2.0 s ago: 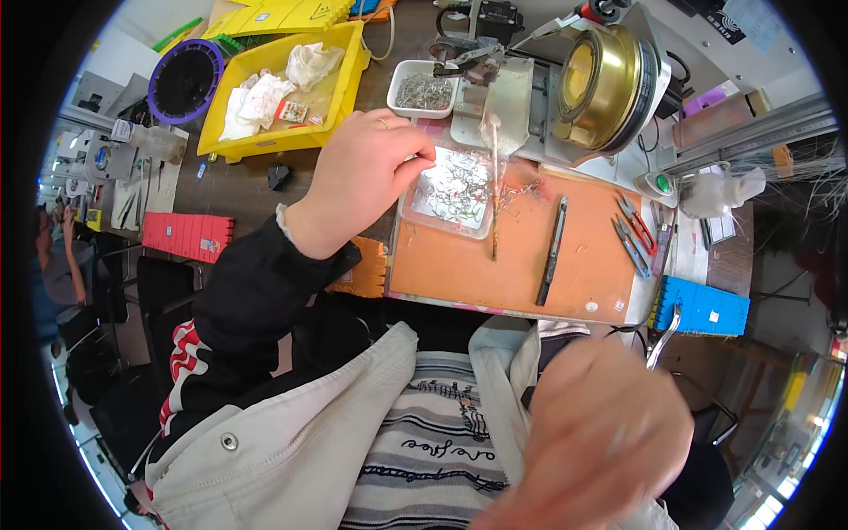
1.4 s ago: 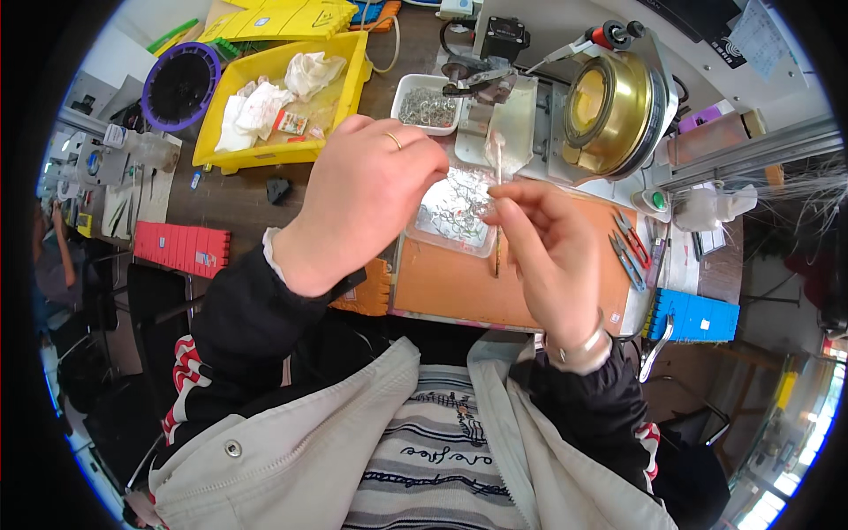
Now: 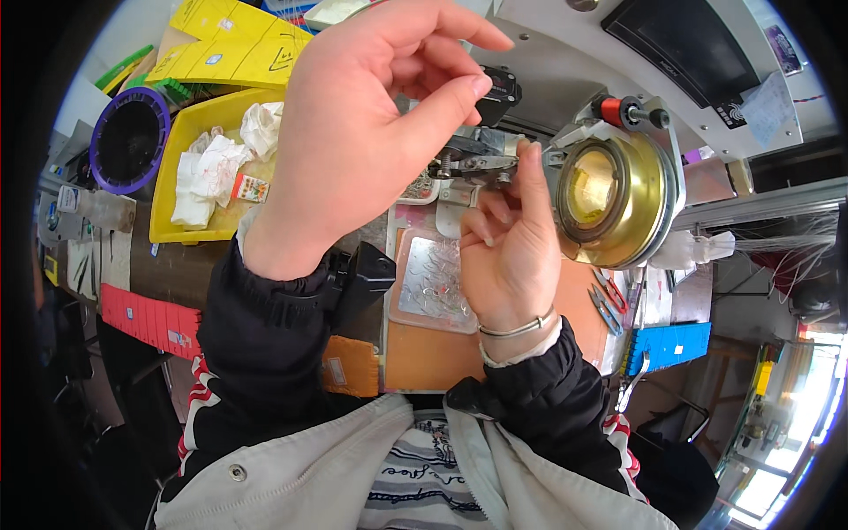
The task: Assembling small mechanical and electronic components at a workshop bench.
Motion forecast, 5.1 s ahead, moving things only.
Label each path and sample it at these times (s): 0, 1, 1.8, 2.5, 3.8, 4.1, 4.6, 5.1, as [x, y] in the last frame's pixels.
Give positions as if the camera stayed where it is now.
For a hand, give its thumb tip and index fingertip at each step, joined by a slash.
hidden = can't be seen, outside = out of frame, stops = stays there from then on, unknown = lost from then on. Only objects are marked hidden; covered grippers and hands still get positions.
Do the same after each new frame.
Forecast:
left hand: [471, 83]/[493, 44] [490, 117]/[514, 87] [500, 144]/[524, 115] [502, 150]/[528, 125] [438, 242]/[418, 131] [442, 248]/[413, 130] [545, 108]/[561, 82] [588, 96]/[586, 91]
right hand: [540, 149]/[507, 141] [533, 158]/[513, 145] [553, 186]/[542, 184] [524, 191]/[511, 175] [514, 169]/[516, 172] [508, 171]/[511, 172] [497, 178]/[505, 177] [497, 178]/[503, 174]

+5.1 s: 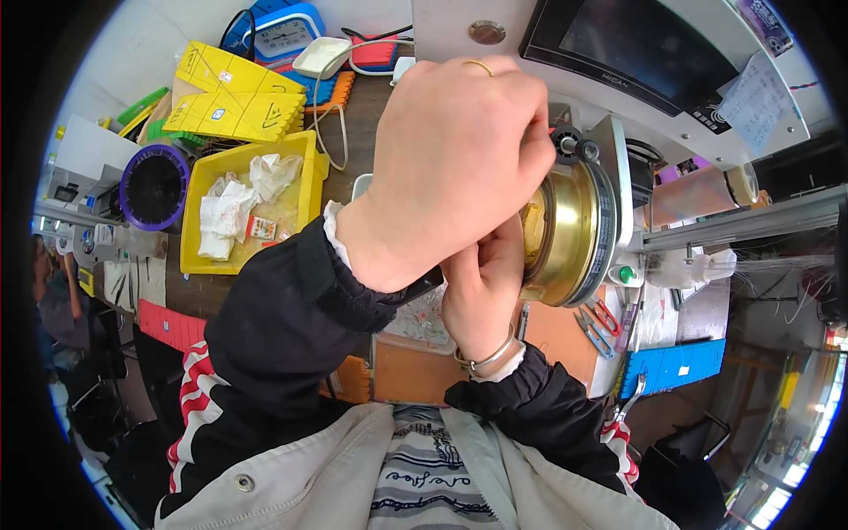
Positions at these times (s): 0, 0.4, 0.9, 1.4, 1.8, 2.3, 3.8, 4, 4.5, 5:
left hand: [526, 130]/[523, 126] [470, 151]/[469, 137] [406, 238]/[418, 218] [495, 279]/[484, 260] [434, 277]/[431, 256] [410, 220]/[416, 234] [383, 199]/[375, 214] [392, 202]/[384, 202] [386, 227]/[407, 242] [409, 206]/[438, 228]
right hand: [453, 219]/[461, 213] [459, 217]/[458, 220] [454, 282]/[450, 285] [432, 317]/[429, 294] [420, 336]/[421, 322] [417, 332]/[424, 301] [441, 307]/[448, 273] [451, 276]/[453, 245] [468, 214]/[464, 212] [461, 213]/[463, 215]

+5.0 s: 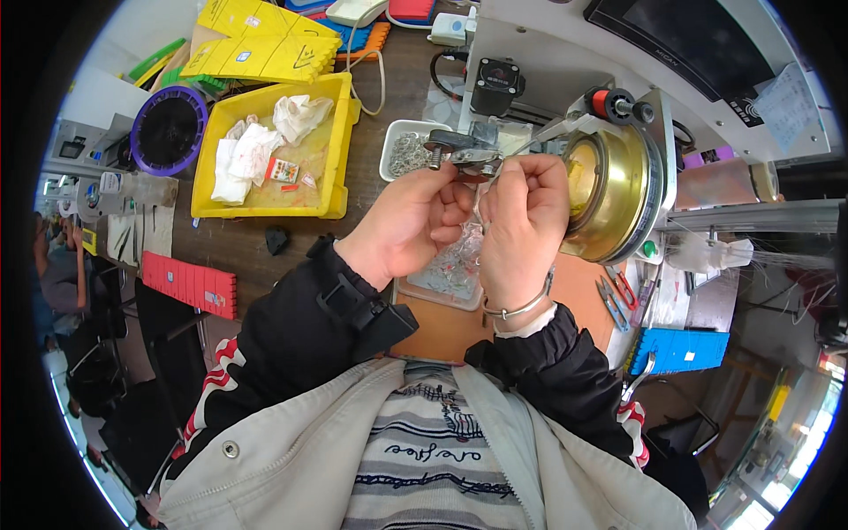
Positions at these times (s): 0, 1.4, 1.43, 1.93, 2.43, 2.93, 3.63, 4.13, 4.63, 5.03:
left hand: [444, 155]/[472, 180] [420, 211]/[433, 200] [419, 208]/[432, 197] [475, 187]/[511, 168] [481, 222]/[505, 215] [464, 281]/[490, 262] [558, 95]/[617, 73] [504, 89]/[569, 66] [561, 105]/[608, 98] [501, 96]/[552, 89]
right hand: [506, 162]/[506, 165] [500, 164]/[495, 144] [503, 165]/[497, 147] [507, 207]/[494, 205] [528, 173]/[496, 170] [506, 209]/[497, 212] [578, 303]/[569, 272] [576, 310]/[577, 296] [577, 306]/[579, 290] [577, 312]/[578, 303]

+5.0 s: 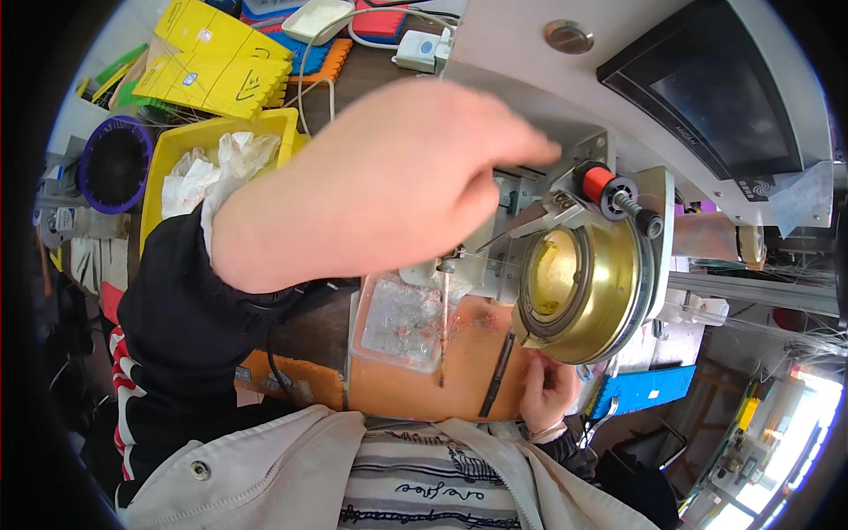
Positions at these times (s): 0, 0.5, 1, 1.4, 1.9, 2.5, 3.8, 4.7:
red thread spool: [603, 187] [601, 180] [626, 210] [602, 181] stops
left hand: [468, 166]/[532, 154] [573, 200]/[592, 152] [604, 204]/[607, 180] [605, 185]/[592, 173] [571, 158]/[568, 134] [351, 225]/[290, 254] [278, 338]/[286, 300] [499, 381]/[539, 382]
right hand: [539, 359]/[540, 350] [539, 355]/[540, 344] [534, 351]/[536, 344] [533, 343]/[538, 331] [550, 363]/[557, 350] [572, 321]/[580, 317] [615, 367]/[620, 365] [457, 408]/[454, 401]

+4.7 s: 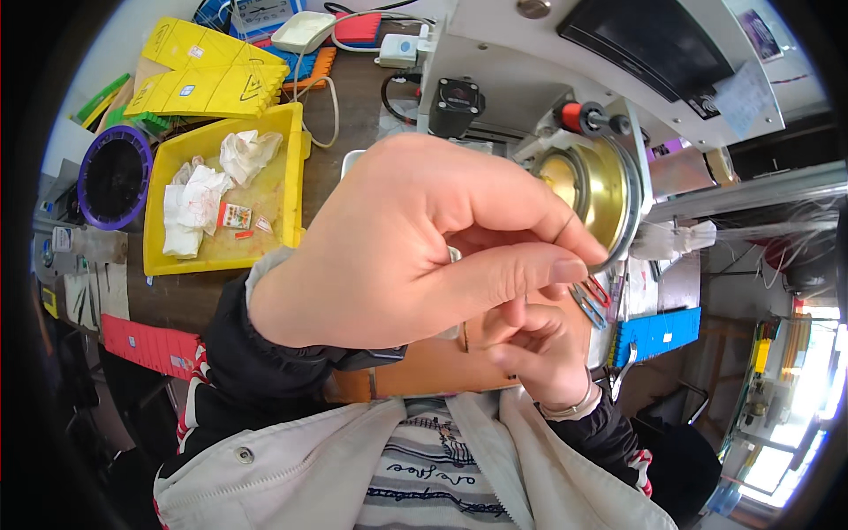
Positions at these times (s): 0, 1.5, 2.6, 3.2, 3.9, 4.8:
small metal hook with thin line: hidden [479, 188] [459, 207] [459, 214] [459, 224] [444, 231]
left hand: [541, 255]/[573, 253] [460, 200]/[511, 139] [466, 172]/[488, 129] [547, 127]/[563, 105] [495, 141]/[534, 126] [500, 135]/[563, 123]
right hand: [493, 349]/[489, 341] [449, 243]/[441, 226] [461, 225]/[433, 223] [458, 229]/[442, 233] [445, 250]/[432, 246] [449, 249]/[445, 253]

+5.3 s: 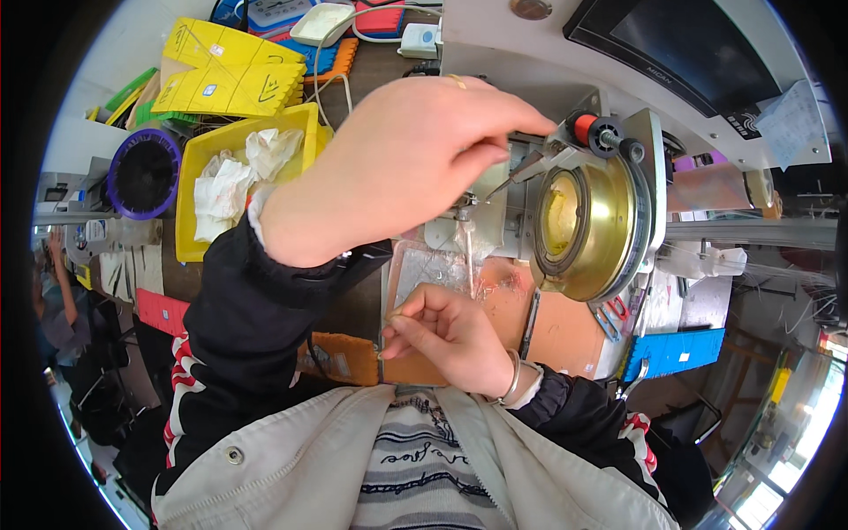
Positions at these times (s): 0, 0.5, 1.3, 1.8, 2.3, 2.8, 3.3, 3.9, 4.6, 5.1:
small metal hook with thin line: [390, 314] [399, 379] hidden hidden hidden [487, 200] stops
left hand: [487, 150]/[541, 124] [430, 230]/[463, 191] [465, 291]/[483, 292] [445, 340]/[464, 341] [475, 356]/[485, 359] [461, 311]/[464, 306] [414, 216]/[439, 221] [422, 191]/[432, 194] [412, 239]/[420, 206] [452, 137]/[468, 124]
right hand: [400, 320]/[398, 321] [408, 376]/[407, 374] [604, 355]/[602, 344] [608, 248]/[614, 233] [493, 335]/[483, 296] [498, 208]/[486, 192] [490, 196]/[495, 204] [488, 202]/[495, 208] [489, 199]/[490, 207] [495, 181]/[484, 182]

